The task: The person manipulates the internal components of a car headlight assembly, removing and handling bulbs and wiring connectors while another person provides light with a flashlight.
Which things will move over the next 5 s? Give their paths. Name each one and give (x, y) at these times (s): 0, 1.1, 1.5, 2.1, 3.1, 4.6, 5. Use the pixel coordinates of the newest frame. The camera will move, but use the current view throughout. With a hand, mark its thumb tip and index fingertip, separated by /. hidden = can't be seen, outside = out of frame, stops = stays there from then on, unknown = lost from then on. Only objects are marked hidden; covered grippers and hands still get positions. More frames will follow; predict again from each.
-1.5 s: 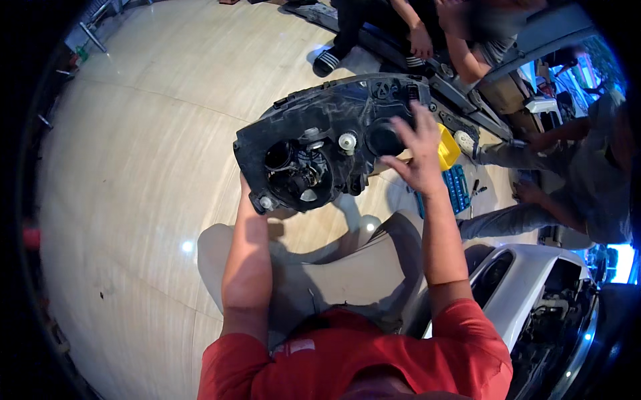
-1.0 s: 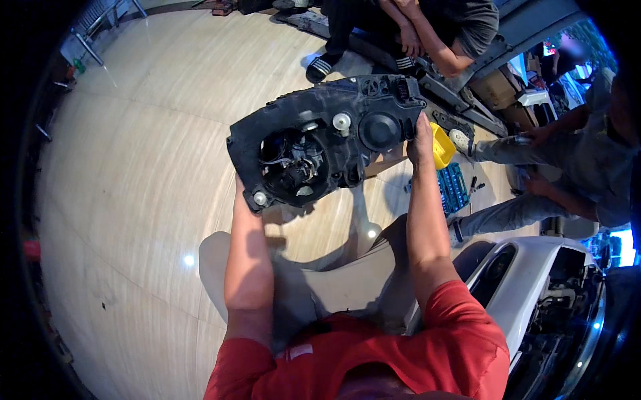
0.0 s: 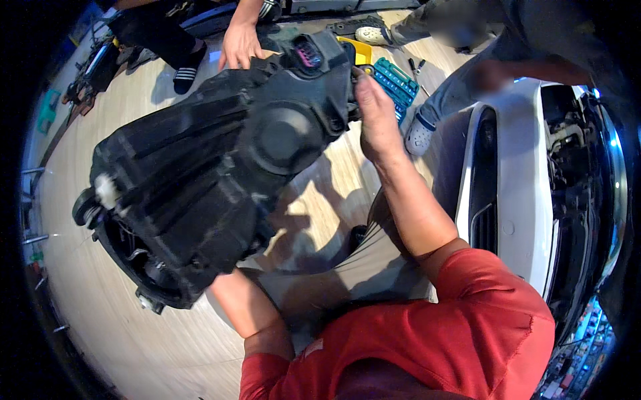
black car headlight assembly: (215, 170) (210, 240) (118, 238) (132, 151) (67, 229) (227, 173) (232, 166)
LED headlight bulb with short cable: hidden hidden hidden (78, 152) hidden (219, 204) (219, 204)
left hand: (199, 204)/(195, 184) (189, 167)/(190, 146) (94, 253)/(93, 234) (67, 216)/(71, 200) unknown
right hand: (356, 81)/(349, 71) (377, 131)/(362, 107) (243, 110)/(242, 121) (273, 110)/(253, 119) (274, 82)/(278, 108) (291, 114)/(301, 116) (291, 113)/(295, 101)

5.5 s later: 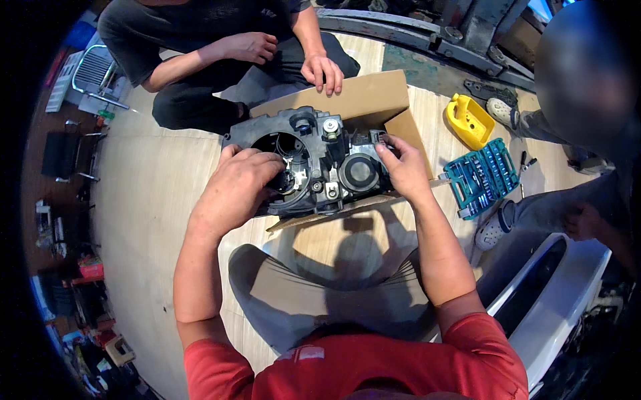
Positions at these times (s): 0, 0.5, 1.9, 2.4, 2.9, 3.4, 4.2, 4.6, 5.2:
black car headlight assembly: (311, 163) (301, 168) (295, 165) (294, 172) stops
black wiring connector: hidden hidden (274, 175) (272, 148) (274, 135) (264, 107) (241, 110) (253, 115) (256, 109)
left hand: (267, 193)/(279, 168) (262, 196)/(267, 165) (242, 155)/(247, 127) (247, 160)/(254, 122) (259, 143)/(265, 129) (245, 144)/(254, 126) (246, 128)/(241, 93) (255, 133)/(251, 97) (258, 130)/(254, 95)
right hand: (378, 148)/(383, 140) (369, 144)/(370, 137) (279, 191)/(286, 176) (276, 157)/(282, 146) (281, 148)/(280, 126) (281, 117)/(266, 105) (287, 193)/(276, 172) (291, 191)/(289, 175) (287, 182)/(290, 172)

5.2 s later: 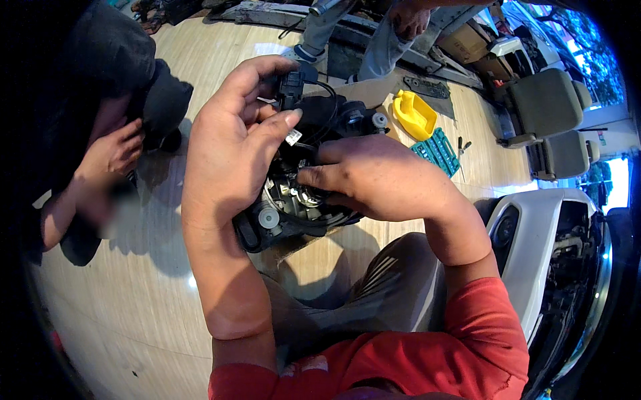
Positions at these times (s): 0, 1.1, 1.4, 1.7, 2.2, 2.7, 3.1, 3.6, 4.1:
LED headlight bulb with short cable: (309, 192) (325, 152) (320, 148) (306, 149) (307, 146) (300, 145) (294, 144) (291, 146) (299, 144)
black wiring connector: (290, 88) (318, 90) stops
left hand: (293, 119)/(291, 68) (277, 114)/(282, 79) (257, 148)/(268, 114) (264, 156)/(276, 130) (303, 164)/(294, 127) (306, 167)/(293, 115) (308, 177)/(294, 111) (312, 171)/(298, 120) (324, 168)/(303, 125)
right hand: (324, 191)/(316, 179) (353, 131)/(325, 125) (362, 131)/(331, 142) (341, 136)/(309, 133) (340, 135)/(315, 143) (333, 136)/(307, 130) (329, 153)/(303, 117) (320, 153)/(305, 110) (323, 145)/(307, 113)

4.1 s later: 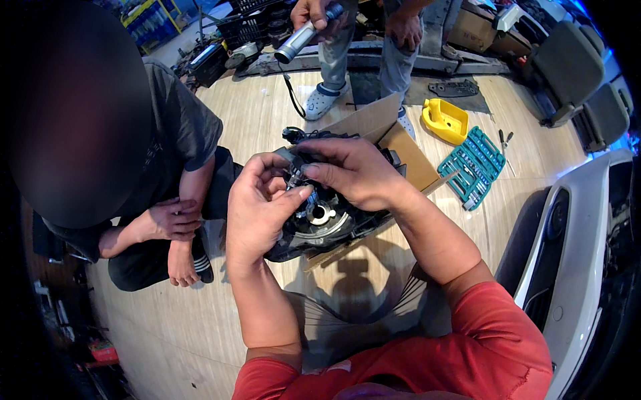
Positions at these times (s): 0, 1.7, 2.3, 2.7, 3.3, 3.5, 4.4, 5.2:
LED headlight bulb with short cable: (297, 176) (352, 178) (393, 169) (370, 210) (364, 226) (370, 223) (374, 233) (396, 242)
black wiring connector: (292, 134) (292, 134) (276, 150) (299, 157) (302, 167) (305, 174) (301, 194) (244, 156)
left hand: (308, 191)/(290, 163) (274, 180)/(272, 163) (289, 165)/(288, 141) (298, 172)/(300, 143) (314, 179)/(314, 151) (315, 183)/(316, 163) (313, 207)/(313, 182) (254, 167)/(257, 141)
right hand: (307, 174)/(297, 152) (352, 156)/(332, 154) (396, 141)/(366, 162) (364, 167)/(360, 190) (313, 176)/(332, 163) (314, 186)/(341, 178) (316, 204)/(324, 212) (369, 195)/(368, 205)

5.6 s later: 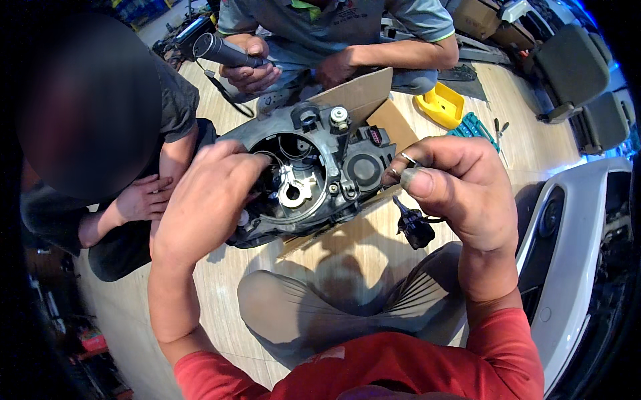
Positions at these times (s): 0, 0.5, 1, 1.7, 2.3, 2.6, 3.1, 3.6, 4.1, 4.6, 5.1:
LED headlight bulb with short cable: (415, 227) (414, 218) (426, 190) (409, 197) (418, 192) (413, 187) (405, 188) (407, 183) (422, 186) (414, 188) (422, 172)
left hand: (245, 191)/(260, 169) (263, 173)/(261, 169) (339, 295)/(353, 280) (390, 195)/(409, 178) (413, 199)/(415, 177) (401, 185)/(411, 173) (388, 179)/(410, 174) (390, 180)/(401, 168) (409, 185)/(413, 166) (416, 203)/(411, 169) (266, 198)/(269, 180)
right hand: (405, 178)/(391, 184) (404, 172)/(390, 171) (419, 121)/(398, 132) (470, 270)/(443, 241) (436, 178)/(427, 168) (430, 190)/(420, 171) (424, 197)/(415, 171) (423, 198)/(418, 176) (437, 196)/(421, 173) (435, 201)/(415, 176) (447, 184)/(417, 158)

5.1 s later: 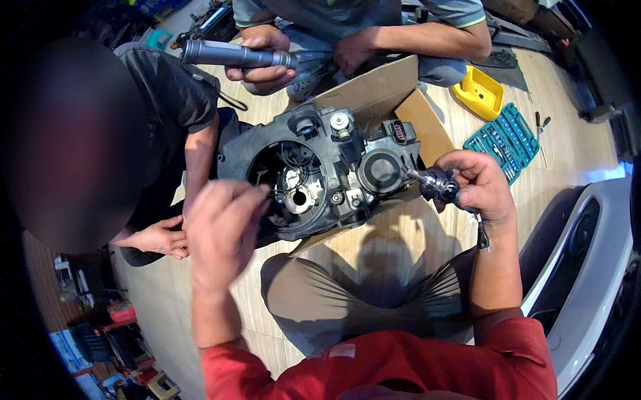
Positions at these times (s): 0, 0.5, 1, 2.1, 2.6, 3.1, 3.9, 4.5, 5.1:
LED headlight bulb with short cable: (436, 184) (434, 185) (439, 186) (465, 160) (432, 246) (424, 233) (410, 207) (415, 209) (417, 205)
left hand: (265, 212)/(267, 196) (262, 196)/(262, 192) (269, 176)/(265, 175) (413, 258)/(411, 225) (428, 261)/(425, 221) (425, 247)/(418, 207) (416, 220)/(412, 188) (419, 221)/(413, 187) (416, 226)/(404, 193)
right hand: (461, 202)/(434, 166) (457, 203)/(434, 164) (457, 205)/(437, 169) (482, 190)/(451, 140) (451, 260)/(432, 218) (442, 246)/(424, 206) (426, 220)/(415, 199) (425, 234)/(414, 193) (429, 219)/(416, 185)

